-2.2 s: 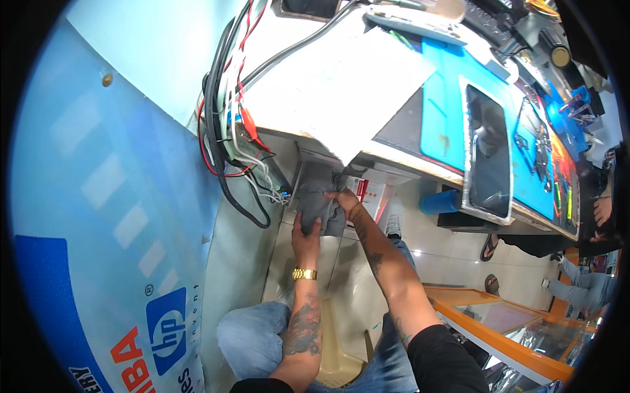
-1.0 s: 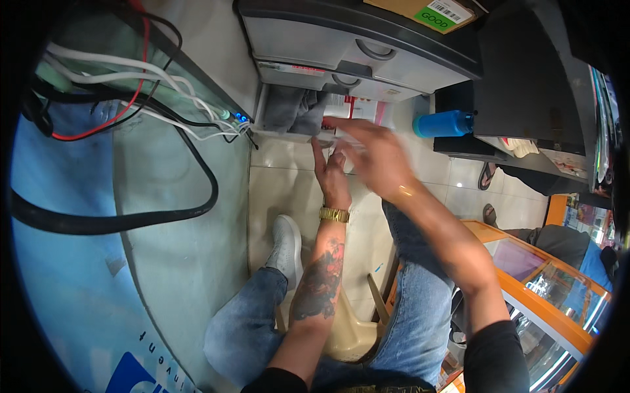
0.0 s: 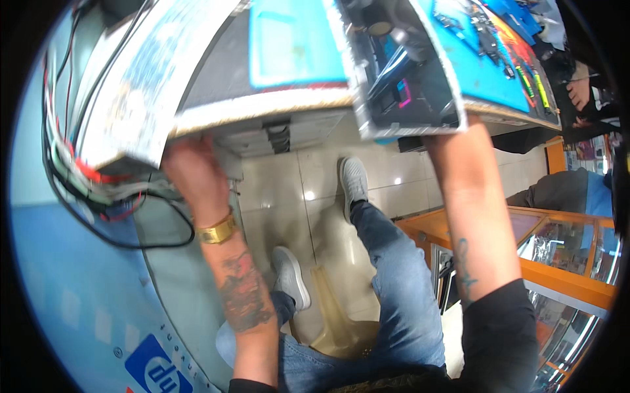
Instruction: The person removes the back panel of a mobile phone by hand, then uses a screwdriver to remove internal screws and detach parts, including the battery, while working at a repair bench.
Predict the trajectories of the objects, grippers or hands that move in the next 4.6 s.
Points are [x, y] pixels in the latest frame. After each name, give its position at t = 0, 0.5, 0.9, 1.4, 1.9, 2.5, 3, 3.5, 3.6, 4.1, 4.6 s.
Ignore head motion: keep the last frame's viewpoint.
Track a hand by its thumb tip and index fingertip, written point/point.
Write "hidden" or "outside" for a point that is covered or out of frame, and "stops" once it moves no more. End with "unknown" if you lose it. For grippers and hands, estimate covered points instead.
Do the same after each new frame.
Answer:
black checkered bag with orange straps: hidden hidden hidden [302, 191] [385, 238] [399, 301] [390, 181] [394, 156] hidden hidden hidden
left hand: [178, 129]/[171, 115] [173, 115]/[177, 108] [188, 105]/[198, 99] [214, 195]/[235, 168] [387, 191]/[390, 180] [312, 250]/[337, 221] [335, 129]/[348, 129] [273, 149]/[285, 151] [267, 163]/[280, 164] [232, 141]/[245, 142] [334, 219]/[342, 220]
right hand: [373, 57]/[370, 48] [344, 55]/[343, 48] [333, 74]/[332, 62] [345, 239]/[385, 182] [402, 302]/[421, 253] [434, 337]/[442, 309] [436, 227]/[436, 206] [428, 109]/[410, 103] [413, 90]/[399, 87] [371, 58]/[375, 54] [406, 177]/[405, 160]

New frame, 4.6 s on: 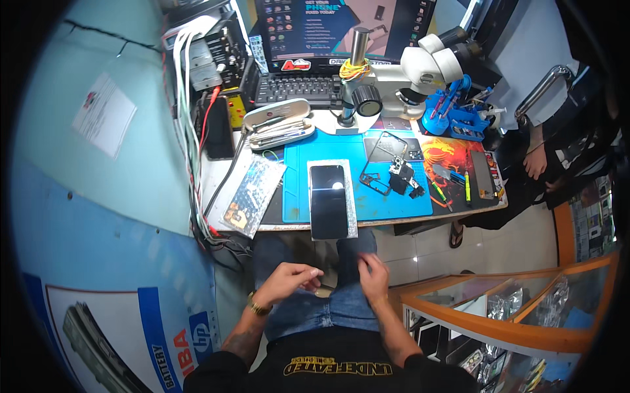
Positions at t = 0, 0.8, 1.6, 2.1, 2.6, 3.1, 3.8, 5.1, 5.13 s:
black smartphone with exposed back: [329, 201] [331, 191] [333, 189] [341, 198] [336, 197] [334, 288] [319, 303] [328, 313] [328, 313]
left hand: [314, 270]/[320, 273] [323, 204]/[312, 189] [319, 198]/[309, 185] [323, 197]/[322, 185] [331, 197]/[321, 175] [340, 299]/[335, 274] [295, 301]/[334, 277] [318, 298]/[327, 303] [318, 298]/[328, 302]
right hand: [361, 256]/[362, 246] [340, 185]/[353, 175] [339, 184]/[344, 176] [353, 197]/[353, 188] [345, 201]/[348, 188] [329, 314]/[338, 295] [313, 346]/[320, 324] [343, 315]/[339, 314] [343, 315]/[339, 313]

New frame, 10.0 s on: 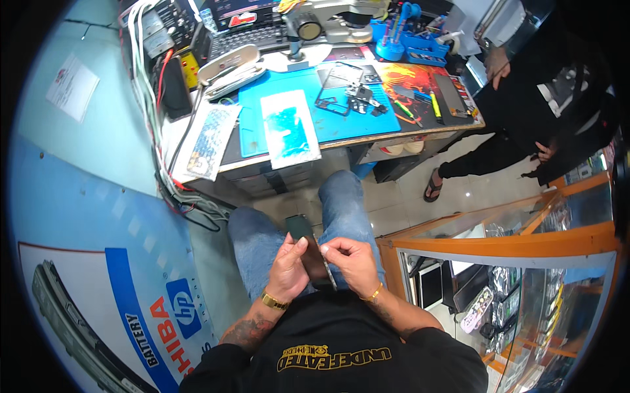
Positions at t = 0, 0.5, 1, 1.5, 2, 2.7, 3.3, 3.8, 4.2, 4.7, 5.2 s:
black smartphone with exposed back: [311, 253] [312, 254] [313, 255] [314, 255] [314, 255] [313, 253] [314, 252] [314, 253] [313, 253] [313, 258] [264, 250]

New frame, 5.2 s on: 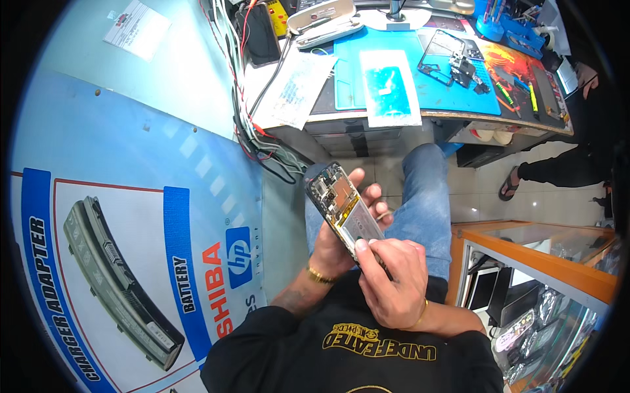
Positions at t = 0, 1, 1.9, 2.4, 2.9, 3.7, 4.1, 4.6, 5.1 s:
black smartphone with exposed back: [346, 213] [381, 233] [393, 235] [397, 238] [394, 249] [373, 228] [380, 231] [381, 239] [400, 258]
left hand: [328, 213]/[354, 179] [386, 266]/[395, 216] [397, 261]/[406, 220] [398, 266]/[408, 224] [387, 269]/[416, 232] [372, 236]/[398, 205] [382, 244]/[404, 211] [382, 258]/[410, 225] [393, 283]/[404, 215]
right hand: [365, 275]/[361, 246] [394, 234]/[398, 225] [404, 234]/[408, 228] [407, 236]/[411, 232] [422, 238]/[421, 222] [402, 267]/[400, 262] [399, 266]/[403, 262] [414, 263]/[412, 251] [414, 262]/[413, 251]

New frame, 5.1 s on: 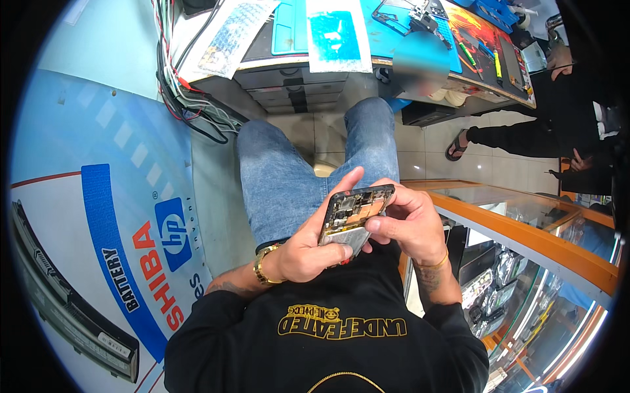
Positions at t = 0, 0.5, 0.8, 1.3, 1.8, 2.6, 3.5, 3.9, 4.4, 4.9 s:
black smartphone with exposed back: [351, 221] [351, 221] [344, 208] [342, 186] [326, 205] [326, 210] [327, 209] [327, 209] [331, 215] [331, 217]
left hand: [346, 251]/[352, 171] [344, 247]/[361, 178] [345, 232]/[361, 182] [327, 179]/[326, 159] [310, 186]/[323, 191] [313, 190]/[324, 194] [317, 190]/[326, 189] [317, 189]/[327, 190] [321, 189]/[333, 191] [325, 188]/[338, 191]
right hand: [369, 226]/[366, 213] [369, 223]/[363, 209] [360, 208]/[351, 187] [351, 221]/[352, 197] [337, 238]/[337, 217] [340, 208]/[339, 211] [343, 207]/[339, 209] [344, 207]/[341, 209] [351, 212]/[346, 212] [354, 214]/[348, 213]

